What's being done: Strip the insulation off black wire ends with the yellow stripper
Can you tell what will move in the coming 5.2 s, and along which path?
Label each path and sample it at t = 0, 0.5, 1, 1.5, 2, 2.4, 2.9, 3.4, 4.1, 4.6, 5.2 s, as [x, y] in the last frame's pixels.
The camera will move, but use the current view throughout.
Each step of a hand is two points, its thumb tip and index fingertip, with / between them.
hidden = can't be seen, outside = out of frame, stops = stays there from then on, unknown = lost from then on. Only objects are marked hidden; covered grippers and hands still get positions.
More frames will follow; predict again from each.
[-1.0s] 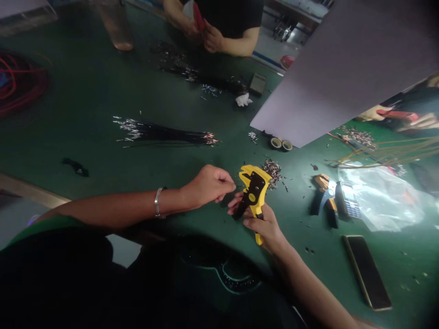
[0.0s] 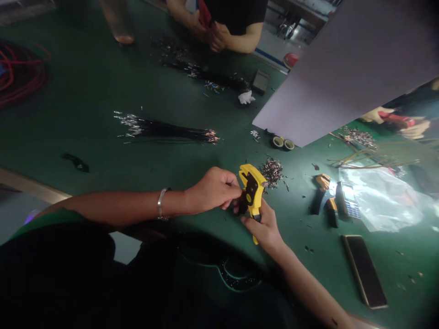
yellow wire stripper: [250, 196] [250, 198] [247, 199] [247, 205] [246, 205] [246, 205] [245, 207] [244, 206] [246, 201] [250, 192] [265, 193]
short black wire: [241, 191] [241, 193] [238, 198] hidden hidden hidden hidden hidden hidden [244, 189] [241, 172]
left hand: [238, 194]/[239, 200] [238, 195]/[239, 202] [235, 199]/[238, 204] [250, 203]/[248, 201] [249, 201]/[246, 198] [251, 207]/[247, 200] [251, 206]/[244, 200] [247, 202]/[241, 200] [247, 198]/[240, 199] [244, 187]/[238, 195] [239, 171]/[241, 173]
right hand: [244, 217]/[240, 205] [242, 214]/[241, 210] [245, 214]/[244, 199] [247, 213]/[251, 193] [246, 214]/[253, 191] [247, 213]/[253, 194] [249, 214]/[250, 198] [249, 214]/[248, 201] [249, 208]/[249, 206] [249, 203]/[249, 199] [257, 215]/[249, 200]

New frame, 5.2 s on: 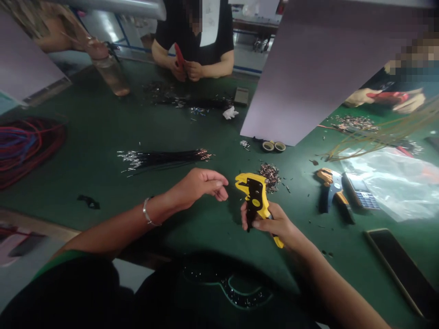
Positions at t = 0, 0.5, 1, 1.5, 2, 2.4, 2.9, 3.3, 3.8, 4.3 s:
yellow wire stripper: [257, 201] [253, 207] [252, 208] [252, 209] [253, 210] [250, 209] stops
right hand: [252, 225]/[243, 210] [249, 233]/[237, 217] [247, 235]/[237, 218] [247, 235]/[238, 221] [245, 234]/[240, 223] [241, 230]/[242, 224] [237, 229]/[240, 225] [238, 228]/[240, 223] stops

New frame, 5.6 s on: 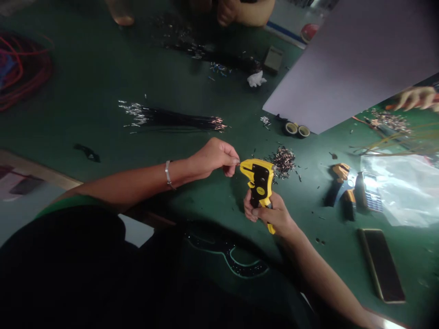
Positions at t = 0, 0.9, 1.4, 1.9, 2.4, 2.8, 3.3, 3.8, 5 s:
yellow wire stripper: [261, 189] [267, 183] [264, 188] [266, 188] [267, 190] [264, 190] [261, 189] [269, 186] [284, 180]
short black wire: [239, 163] [237, 160] [240, 161] [240, 163] [240, 163] [240, 163] [239, 163] [238, 159] [242, 172]
left hand: [239, 163]/[240, 166] [240, 159]/[237, 162] [239, 160]/[238, 164] [240, 163]/[240, 167] [239, 163]/[240, 167] [238, 163]/[240, 166] [237, 163]/[239, 165] [237, 159]/[237, 162] [244, 173]/[248, 174]
right hand: [249, 213]/[249, 204] [260, 210]/[253, 193] [258, 214]/[249, 197] [256, 213]/[251, 202] [253, 211]/[252, 204] [250, 209]/[251, 204] [247, 205]/[250, 202] [254, 204]/[255, 197] [273, 206]/[262, 182]

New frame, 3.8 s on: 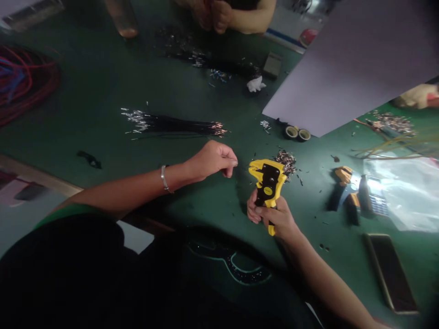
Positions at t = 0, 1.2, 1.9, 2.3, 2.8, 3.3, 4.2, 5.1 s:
yellow wire stripper: [269, 190] [283, 185] [282, 185] [281, 184] [278, 187] [274, 191] [271, 195] [271, 199]
short black wire: [237, 164] [241, 176] [244, 182] [246, 189] [252, 202] [252, 201] [243, 173] [246, 173]
left hand: [236, 163]/[236, 166] [244, 177]/[248, 178] [246, 186]/[248, 186] [248, 193]/[247, 197] [251, 204]/[253, 210] [251, 202]/[247, 212] [245, 176]/[245, 179] [244, 173]/[245, 172]
right hand: [254, 209]/[255, 202] [273, 211]/[262, 187] [272, 212]/[261, 188] [264, 206]/[260, 187] [257, 203]/[258, 195] [254, 203]/[256, 199] [256, 213]/[255, 200] [265, 230]/[252, 209]

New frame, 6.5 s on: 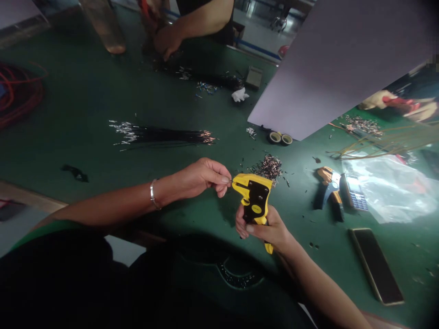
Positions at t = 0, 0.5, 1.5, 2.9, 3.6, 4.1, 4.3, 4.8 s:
yellow wire stripper: [257, 207] [255, 207] [247, 204] [248, 201] [247, 203] [246, 203] [260, 192] [249, 199]
short black wire: [231, 181] [230, 181] [226, 178] [225, 177] [224, 177] [223, 177] [218, 160] [221, 158]
left hand: [231, 182]/[231, 186] [230, 182]/[229, 185] [226, 178]/[226, 181] [226, 177]/[225, 180] [227, 177]/[225, 178] [226, 177]/[224, 179] [220, 163]/[219, 164] [221, 157]/[220, 161]
right hand: [245, 230]/[241, 219] [242, 225]/[242, 219] [235, 220]/[239, 216] [237, 219]/[239, 214] [237, 221]/[239, 215] [239, 222]/[240, 215] [247, 216]/[247, 209] [240, 216]/[237, 203]

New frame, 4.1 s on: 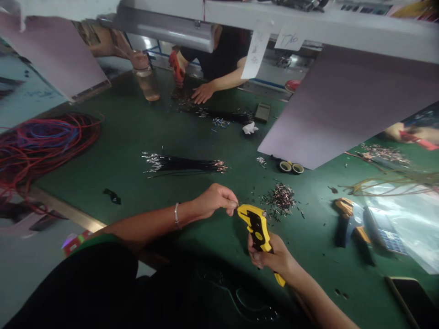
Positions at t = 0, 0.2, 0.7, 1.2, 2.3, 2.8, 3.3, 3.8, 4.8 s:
yellow wire stripper: [260, 234] [273, 224] [262, 231] [249, 231] [242, 236] stops
short black wire: [237, 206] [232, 190] [235, 189] [236, 192] [245, 207] [247, 211] [249, 216] [249, 220] [242, 207]
left hand: [239, 206]/[238, 208] [234, 193]/[233, 194] [235, 187]/[234, 191] [236, 191]/[238, 194] [243, 206]/[247, 209] [246, 209]/[248, 215] [245, 216]/[246, 225] [245, 221]/[245, 231] [242, 208]/[243, 207]
right hand: [253, 254]/[254, 246] [261, 248]/[260, 240] [254, 248]/[251, 233] [252, 243]/[249, 228] [249, 220]/[247, 214] [252, 219]/[248, 218] [255, 219]/[249, 220] [255, 222]/[249, 224] [260, 220]/[256, 219]

